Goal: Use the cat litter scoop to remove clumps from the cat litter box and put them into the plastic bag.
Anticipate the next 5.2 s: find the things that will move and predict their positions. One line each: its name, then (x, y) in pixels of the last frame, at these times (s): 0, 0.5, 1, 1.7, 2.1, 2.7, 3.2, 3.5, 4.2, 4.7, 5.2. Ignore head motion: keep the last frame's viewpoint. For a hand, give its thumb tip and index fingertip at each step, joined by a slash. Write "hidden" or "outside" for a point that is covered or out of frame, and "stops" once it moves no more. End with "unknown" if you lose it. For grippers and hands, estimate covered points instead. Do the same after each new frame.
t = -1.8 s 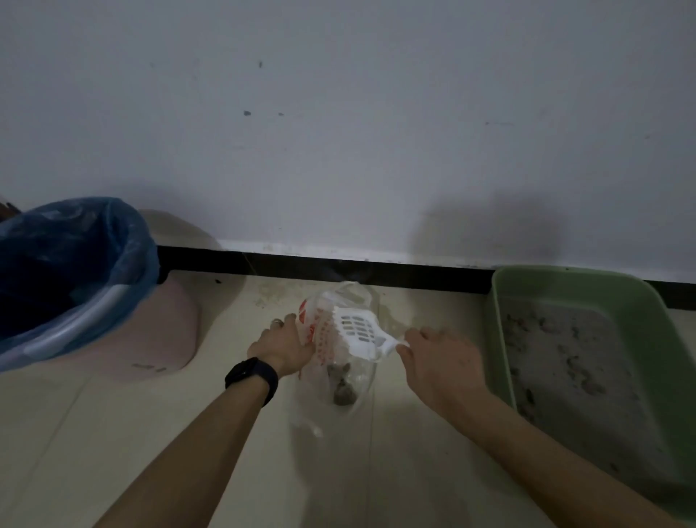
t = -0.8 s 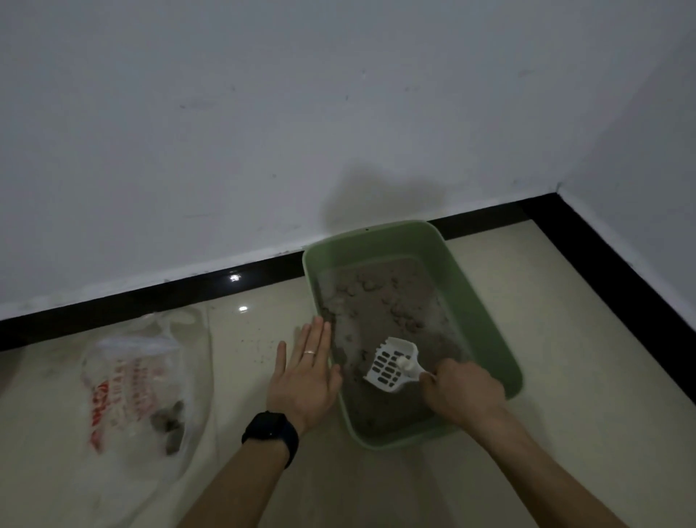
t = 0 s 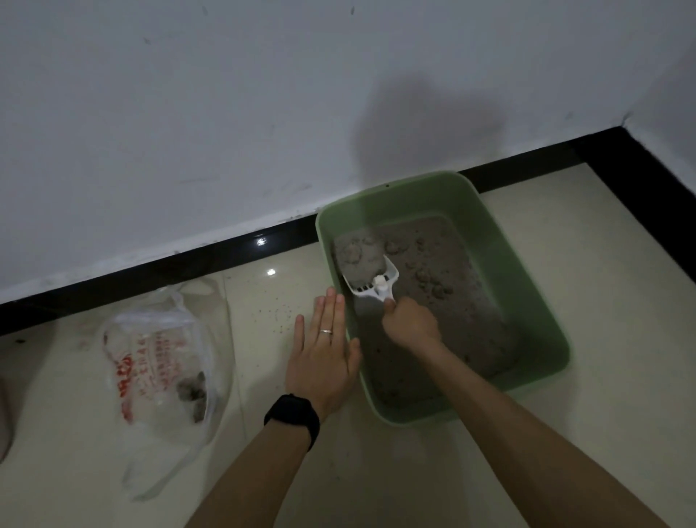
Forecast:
white slotted litter scoop: (375, 281) (372, 260) (425, 262) (430, 285) (437, 286) (359, 246) (171, 352) (164, 381) (127, 361) (244, 302) (489, 342)
bunch of grey litter clumps: (357, 254) (358, 244) (415, 245) (423, 277) (429, 280) (359, 243) (206, 338) (194, 369) (173, 358) stops
left hand: (352, 336)/(336, 297) (352, 337)/(335, 300) (354, 340)/(335, 293) (359, 334)/(339, 293) (361, 335)/(339, 292) (281, 294)/(264, 252) (132, 392)/(82, 364) (115, 406)/(100, 363) (108, 416)/(102, 384) (158, 347)/(128, 303) (371, 311)/(346, 271)
right hand: (390, 297)/(397, 312) (387, 278)/(387, 298) (445, 304)/(451, 332) (455, 326)/(453, 350) (456, 329)/(455, 358) (395, 290)/(397, 320) (220, 359)/(242, 380) (189, 380)/(213, 380) (176, 353)/(175, 348) (290, 322)/(299, 350) (520, 363)/(523, 392)

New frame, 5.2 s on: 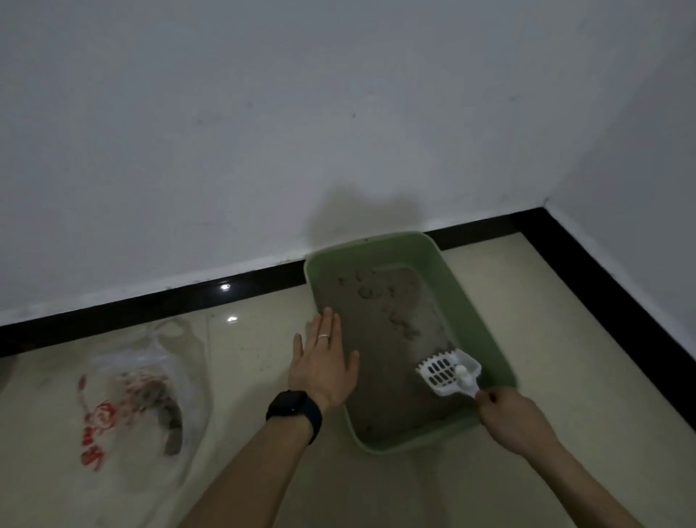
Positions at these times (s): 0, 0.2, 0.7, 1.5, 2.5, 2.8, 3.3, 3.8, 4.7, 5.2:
white slotted litter scoop: (454, 375) (443, 355) (393, 308) (385, 300) (410, 325) (408, 330) (406, 327) (269, 291) (104, 402) (165, 348)
bunch of grey litter clumps: (398, 318) (398, 318) (385, 288) (380, 290) (408, 320) (403, 324) (400, 320) (268, 283) (126, 425) (126, 425)
left hand: (354, 346)/(333, 309) (345, 351)/(326, 307) (350, 340)/(326, 299) (349, 350)/(329, 299) (351, 368)/(334, 329) (350, 368)/(333, 329) (351, 365)/(335, 327) (157, 343)/(135, 304) (59, 462)/(48, 424) (90, 420)/(61, 379)
right hand: (479, 392)/(483, 417) (465, 370)/(474, 390) (410, 325)/(410, 339) (404, 326)/(399, 340) (434, 365)/(426, 376) (432, 370)/(424, 383) (432, 370)/(424, 382) (313, 325)/(311, 346) (187, 406)/(174, 402) (218, 359)/(220, 372)

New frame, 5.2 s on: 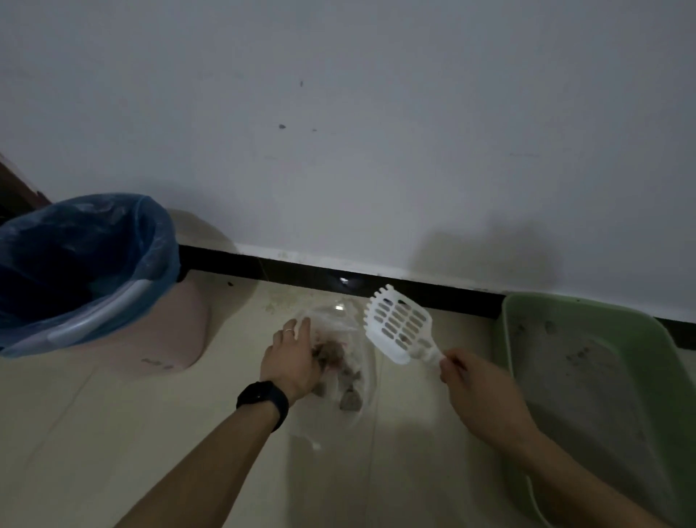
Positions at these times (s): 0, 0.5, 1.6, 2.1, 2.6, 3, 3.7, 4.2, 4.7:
white slotted litter scoop: (402, 329) (672, 475) (565, 372) (577, 363) (552, 355) (536, 357) (622, 389) (646, 420) (649, 440)
left hand: (316, 354)/(306, 315) (530, 401)/(526, 356) (519, 374)/(518, 332) (517, 377)/(516, 333) (514, 377)/(519, 332) (517, 376)/(518, 332) (521, 375)/(519, 333) (545, 433)/(537, 383) (554, 443)/(534, 390)
right hand: (445, 359)/(440, 370) outside (575, 396)/(564, 403) (598, 386)/(595, 395) (583, 376)/(583, 383) (549, 383)/(538, 386) (640, 439)/(632, 450) (674, 479)/(658, 488) (682, 504)/(665, 511)

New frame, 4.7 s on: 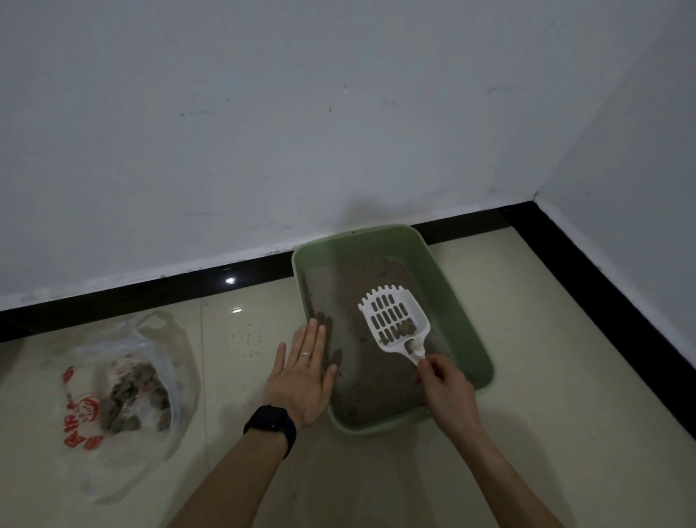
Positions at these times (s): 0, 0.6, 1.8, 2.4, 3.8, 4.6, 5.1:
white slotted litter scoop: (397, 323) (210, 320) (253, 301) (397, 358) (374, 310) (390, 281) (381, 277)
left hand: (335, 361)/(318, 324) (79, 367)/(42, 336) (158, 359)/(134, 308) (322, 344)/(309, 309) (323, 348)/(308, 311) (321, 310)/(305, 272) (325, 315)/(311, 272)
right hand: (423, 360)/(414, 371) (255, 333)/(254, 351) (292, 327)/(288, 329) (419, 375)/(426, 386) (396, 345)/(391, 356) (402, 300)/(407, 305) (387, 298)/(385, 304)

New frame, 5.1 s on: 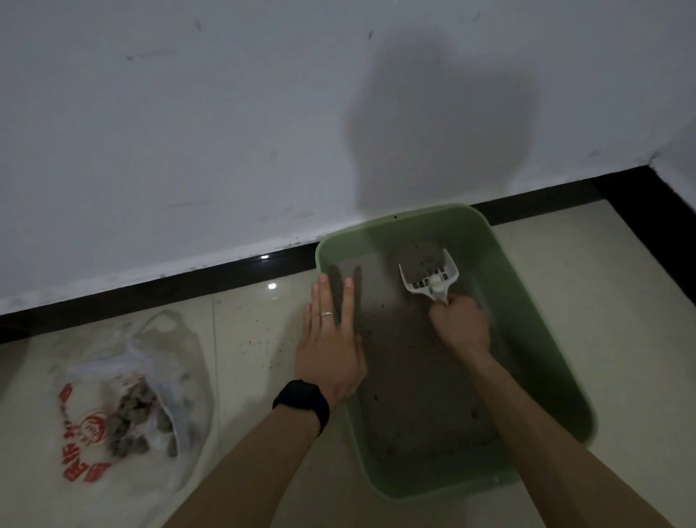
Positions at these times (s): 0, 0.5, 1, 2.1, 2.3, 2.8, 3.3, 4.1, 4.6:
white slotted litter scoop: (431, 277) (443, 269) (449, 302) (164, 352) (84, 421) (84, 427) (290, 354) (539, 416) (433, 428)
left hand: (358, 331)/(340, 279) (343, 338)/(321, 286) (364, 328)/(342, 284) (41, 428)/outside (38, 477)/outside (64, 483)/(35, 434) (181, 390)/(166, 329) (365, 414)/(341, 362) (367, 413)/(343, 363)
right hand: (438, 305)/(435, 312) (457, 305)/(447, 304) (474, 350)/(470, 369) (224, 378)/(233, 403) (142, 433)/(159, 455) (151, 421)/(130, 394) (337, 396)/(337, 390) (572, 399)/(582, 379) (477, 414)/(494, 420)

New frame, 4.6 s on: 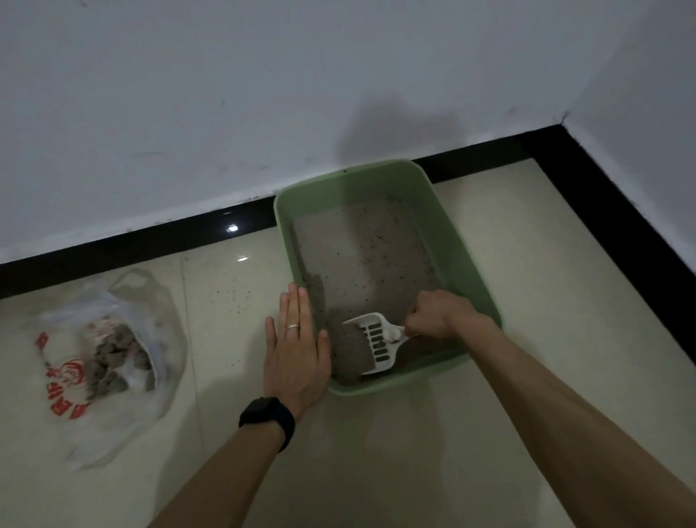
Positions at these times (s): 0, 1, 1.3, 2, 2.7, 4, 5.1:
white slotted litter scoop: (377, 341) (355, 267) (361, 265) (378, 275) (173, 259) (78, 334) (217, 367)
left hand: (319, 328)/(298, 289) (328, 327)/(301, 289) (326, 329)/(300, 288) (325, 332)/(301, 299) (53, 308)/(23, 275) (71, 407)/(32, 381) (74, 468)/(80, 434)
right hand: (412, 325)/(425, 329) (386, 297)/(379, 297) (390, 292)/(385, 296) (406, 300)/(400, 315) (227, 279)/(220, 296) (150, 351)/(122, 339) (231, 414)/(253, 383)

